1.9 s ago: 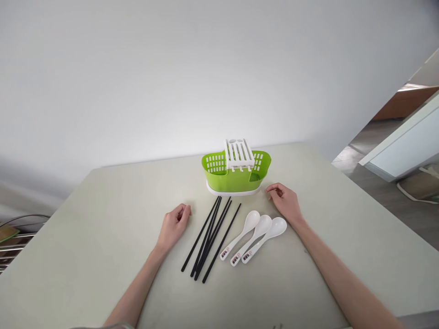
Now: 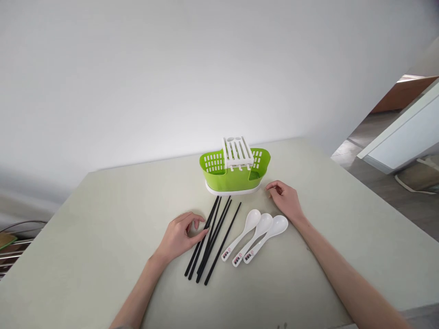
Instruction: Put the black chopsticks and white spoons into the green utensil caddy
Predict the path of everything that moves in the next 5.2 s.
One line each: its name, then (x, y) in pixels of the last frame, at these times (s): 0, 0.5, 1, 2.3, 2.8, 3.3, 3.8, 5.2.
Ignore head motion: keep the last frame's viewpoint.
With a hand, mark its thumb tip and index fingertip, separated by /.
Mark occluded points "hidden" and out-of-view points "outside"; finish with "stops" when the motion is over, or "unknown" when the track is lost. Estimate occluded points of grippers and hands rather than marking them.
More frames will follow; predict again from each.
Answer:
pair of black chopsticks: (203, 237) (185, 217) (181, 218) (177, 217) (142, 203) (175, 215) (193, 222) (202, 224)
left hand: (205, 229)/(203, 224) (190, 218)/(189, 215) (187, 215)/(185, 216) (183, 215)/(185, 213) (143, 201)/(144, 202) (171, 206)/(171, 207) (189, 212)/(190, 214) (193, 212)/(199, 212)
right hand: (272, 191)/(267, 191) (272, 190)/(266, 191) (271, 191)/(266, 191) (272, 191)/(266, 191) (272, 190)/(266, 191) (279, 191)/(273, 192) (229, 253)/(229, 240) (230, 249)/(229, 246)

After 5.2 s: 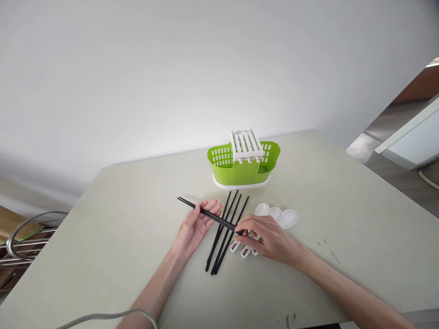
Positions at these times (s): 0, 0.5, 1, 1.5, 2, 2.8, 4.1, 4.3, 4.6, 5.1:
pair of black chopsticks: (210, 215) (209, 215) (210, 211) (215, 208) (218, 208) (173, 165) (214, 141) stops
left hand: (201, 204)/(207, 204) (200, 204)/(206, 206) (199, 205)/(211, 204) (187, 200)/(194, 200) (193, 203)/(196, 202) (147, 168)/(152, 169) (216, 130)/(211, 136) (217, 129)/(211, 135) (216, 128)/(211, 136) (200, 136)/(196, 146)
right hand: (238, 238)/(238, 236) (240, 233)/(239, 235) (248, 221)/(245, 211) (252, 216)/(250, 207) (255, 213)/(253, 204) (310, 175)/(310, 173) (294, 176)/(294, 176) stops

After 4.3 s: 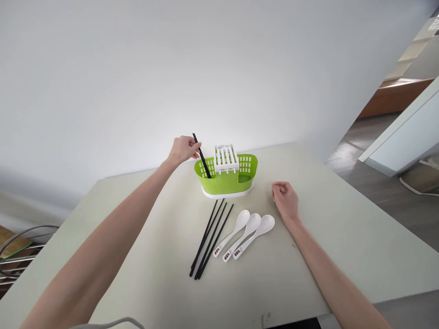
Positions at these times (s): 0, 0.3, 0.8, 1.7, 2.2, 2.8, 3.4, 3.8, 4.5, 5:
pair of black chopsticks: (206, 236) (206, 236) (206, 236) (202, 237) (194, 229) (190, 226) (192, 217) (184, 217) (189, 241) (192, 247)
left hand: (204, 146)/(198, 152) (202, 145)/(199, 152) (188, 153)/(185, 161) (206, 230)/(203, 232) (195, 227)/(195, 229) (188, 225)/(193, 227) (192, 216)/(193, 219) (183, 210)/(183, 211) (189, 236)/(191, 240) (192, 245)/(194, 252)
right hand: (273, 186)/(274, 186) (273, 187)/(273, 186) (272, 187)/(273, 187) (273, 189)/(273, 187) (273, 188)/(273, 188) (273, 189)/(273, 188) (274, 189)/(274, 188) (276, 192)/(277, 191) (217, 261)/(207, 255) (222, 267)/(214, 263)

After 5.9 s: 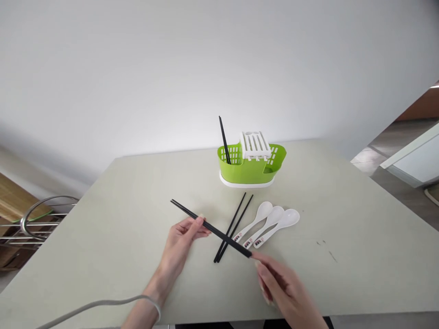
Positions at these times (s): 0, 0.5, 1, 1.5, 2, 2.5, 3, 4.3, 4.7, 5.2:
pair of black chopsticks: (210, 228) (184, 129) (214, 130) (219, 135) (220, 139) stops
pair of black chopsticks: (233, 228) (233, 228) (233, 228) (233, 228) (233, 228) (233, 228) (233, 226) (204, 122) (213, 131) (217, 138)
left hand: (204, 217)/(206, 224) (184, 122)/(184, 132) (220, 129)/(212, 135) (226, 138)/(217, 143) (227, 143)/(218, 147) (208, 140)/(203, 150) (242, 216)/(233, 206) (201, 113)/(196, 117) (212, 128)/(208, 128) (218, 139)/(214, 139)
right hand: (261, 262)/(246, 258) (329, 237)/(319, 233) (323, 238)/(314, 233) (323, 236)/(313, 233) (322, 235)/(313, 234) (321, 237)/(313, 234) (322, 239)/(314, 236) stops

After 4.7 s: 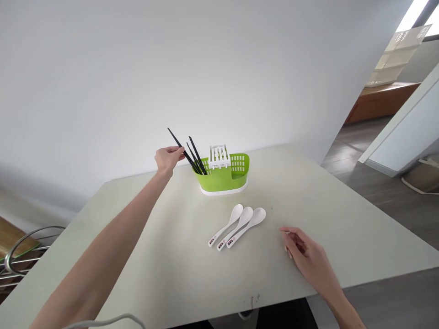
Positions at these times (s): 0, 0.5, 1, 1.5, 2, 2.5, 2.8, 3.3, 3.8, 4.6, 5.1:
pair of black chopsticks: (185, 152) (191, 157) (192, 158) stops
white soup spoon: (247, 227) (247, 227) (247, 227) (247, 227) (247, 227) (247, 227) (249, 229) (252, 245) (209, 160) (190, 169) (191, 172)
left hand: (185, 149)/(182, 150) (192, 157)/(190, 157) (195, 160)/(192, 160) (193, 157)/(189, 161) (180, 193)/(183, 201) (180, 208)/(185, 216) (181, 210)/(185, 218) (183, 212)/(186, 220) (182, 213)/(186, 221) (184, 215)/(188, 223) (185, 215)/(189, 222)
right hand: (284, 235)/(279, 233) (283, 234)/(279, 233) (283, 234)/(280, 233) (283, 235)/(280, 234) (282, 236)/(281, 235) (277, 232)/(277, 230) (260, 215)/(264, 217) (260, 225)/(272, 235) (224, 143)/(234, 147) (196, 167)/(198, 167) (192, 176)/(195, 168)

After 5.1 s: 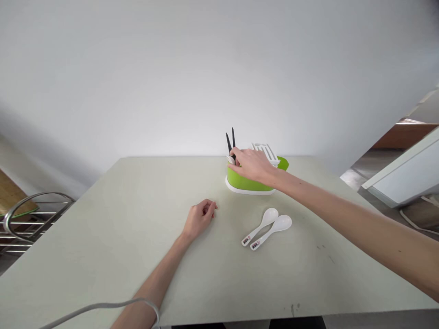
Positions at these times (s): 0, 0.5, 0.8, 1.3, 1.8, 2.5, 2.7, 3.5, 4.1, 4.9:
white soup spoon: (272, 230) (272, 230) (271, 229) (274, 235) (276, 146) (243, 162) (238, 163) (232, 157) stops
white soup spoon: (261, 226) (261, 226) (261, 226) (261, 226) (261, 226) (261, 226) (261, 226) (261, 226) (256, 227) (251, 147)
right hand: (231, 164)/(233, 157) (287, 206)/(288, 207) (287, 219)/(289, 222) (284, 220)/(288, 229) (301, 133)/(298, 135) (253, 158)/(247, 160) (244, 159)/(244, 161) (274, 197)/(273, 200) (266, 216)/(270, 218) (268, 130)/(266, 131)

